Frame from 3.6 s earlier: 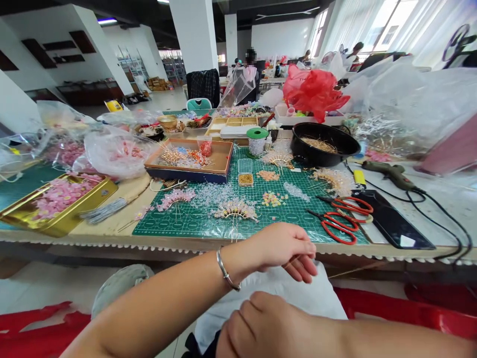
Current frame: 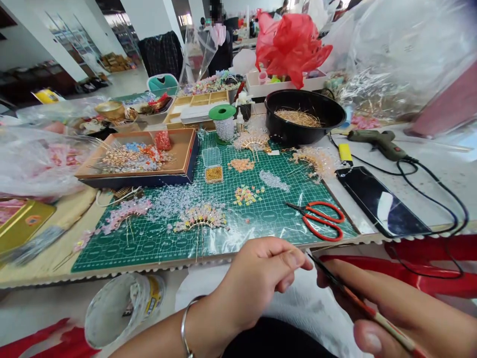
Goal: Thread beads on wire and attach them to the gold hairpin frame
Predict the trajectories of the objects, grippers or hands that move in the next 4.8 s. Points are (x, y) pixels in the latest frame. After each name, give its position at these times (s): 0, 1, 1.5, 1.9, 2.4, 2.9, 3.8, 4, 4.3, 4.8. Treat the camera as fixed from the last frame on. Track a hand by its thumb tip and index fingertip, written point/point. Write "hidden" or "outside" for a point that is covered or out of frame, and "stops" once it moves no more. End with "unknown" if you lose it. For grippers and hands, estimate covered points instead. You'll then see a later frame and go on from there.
red-handled scissors: (356, 300) (350, 260) (332, 205) stops
thin beading wire: (308, 256) (303, 264) (302, 252) (304, 227) (295, 226) (312, 233) (288, 257) (280, 265) (266, 279) (272, 278)
left hand: (305, 253)/(312, 271) (300, 259)/(311, 279) (306, 247)/(321, 253) (303, 223)/(311, 227) (291, 217)/(297, 221) (290, 189)/(288, 197) (274, 262)/(264, 254) (270, 271)/(256, 259) (273, 284)/(257, 266) (274, 278)/(274, 274)
right hand: (349, 333)/(308, 262) (329, 251)/(325, 233) (297, 271)/(277, 239) (300, 234)/(288, 229) (299, 229)/(303, 246) (310, 236)/(318, 256) unknown

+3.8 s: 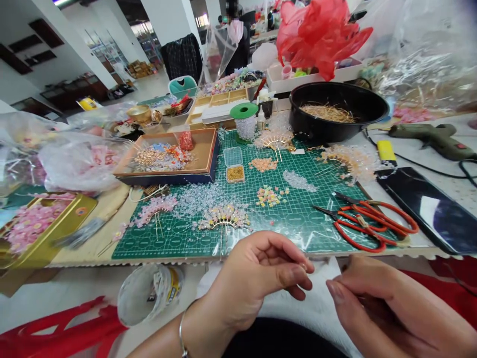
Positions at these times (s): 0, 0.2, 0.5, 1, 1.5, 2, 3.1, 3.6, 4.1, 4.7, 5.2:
thin beading wire: (330, 267) (323, 275) (309, 290) (314, 288) (339, 264) (341, 256) hidden (309, 302) (316, 291) (345, 268) (345, 251)
left hand: (316, 272)/(301, 261) (313, 282)/(294, 266) (320, 297)/(296, 274) (317, 289)/(316, 285) (314, 201)/(318, 204) (313, 185)/(312, 193) (318, 287)/(297, 276) (322, 309)/(301, 288) (331, 300)/(319, 289) (306, 192)/(308, 199) (309, 185)/(309, 193)

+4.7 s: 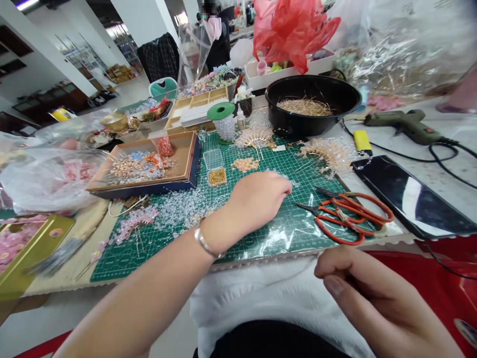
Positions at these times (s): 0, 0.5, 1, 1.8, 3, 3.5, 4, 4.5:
thin beading wire: (317, 274) (320, 254) (299, 279) (267, 309) (251, 340) (272, 350) outside (281, 344)
left hand: (283, 193)/(286, 199) (288, 184)/(289, 192) (277, 264)/(276, 264) (250, 303)/(249, 296) (245, 331)/(237, 323) (207, 333)/(225, 312) outside outside
right hand: (329, 273)/(322, 290) (324, 253)/(329, 279) (306, 292)/(301, 295) (275, 322)/(267, 332) unknown

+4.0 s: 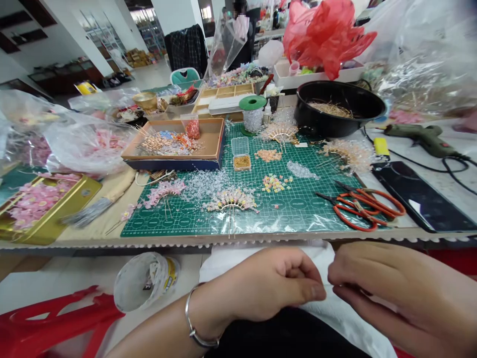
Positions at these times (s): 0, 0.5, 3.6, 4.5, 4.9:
thin beading wire: (329, 287) (317, 275) (356, 236) (323, 242) (341, 246)
left hand: (349, 305)/(317, 292) (323, 287)/(315, 285) (303, 201)/(299, 212) (279, 201)/(276, 214) (335, 233)/(324, 234)
right hand: (337, 288)/(336, 298) (322, 279)/(326, 287) (367, 236)/(366, 252) (333, 236)/(326, 250) (342, 252)/(344, 250)

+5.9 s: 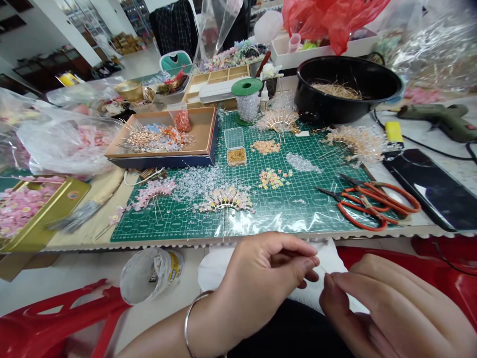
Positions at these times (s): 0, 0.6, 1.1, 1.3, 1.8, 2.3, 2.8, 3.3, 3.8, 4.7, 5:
thin beading wire: (323, 271) (325, 267) (333, 283) (331, 280) (325, 278) (334, 266) (351, 235) (344, 254) (334, 264) (347, 244) (354, 237)
left hand: (324, 262)/(323, 261) (340, 278)/(323, 271) (337, 279)/(315, 261) (336, 284)/(318, 265) (343, 293)/(320, 267) (326, 264)/(324, 270) (299, 198)/(300, 206) (344, 248)/(330, 242) (339, 261)/(321, 255) (347, 242)/(350, 245) (308, 203)/(317, 201)
right hand: (333, 282)/(332, 299) (331, 270)/(336, 298) (341, 290)/(335, 303) (341, 290)/(335, 301) (341, 284)/(327, 289) (331, 271)/(324, 266) (361, 240)/(354, 243) (360, 265)/(354, 265) unknown

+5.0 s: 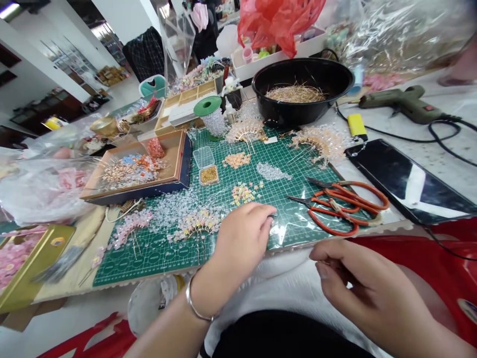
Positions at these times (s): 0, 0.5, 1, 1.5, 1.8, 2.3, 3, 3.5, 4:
thin beading wire: (311, 259) (312, 258) (283, 296) (280, 305) (279, 308) (288, 310) (307, 273) (315, 268) (281, 297)
left hand: (271, 221)/(281, 217) (275, 221)/(281, 226) (275, 294)/(267, 277) (273, 305)/(263, 278) (284, 326)/(268, 289) (299, 334)/(279, 291) (276, 230)/(286, 230) (298, 248)/(296, 251) (277, 294)/(270, 283)
right hand: (324, 264)/(317, 268) (319, 264)/(320, 273) (296, 304)/(300, 327) (293, 311)/(284, 324) (293, 313)/(301, 338) (301, 314)/(295, 326) (298, 273)/(295, 264) (322, 275)/(320, 282) (299, 302)/(290, 316)

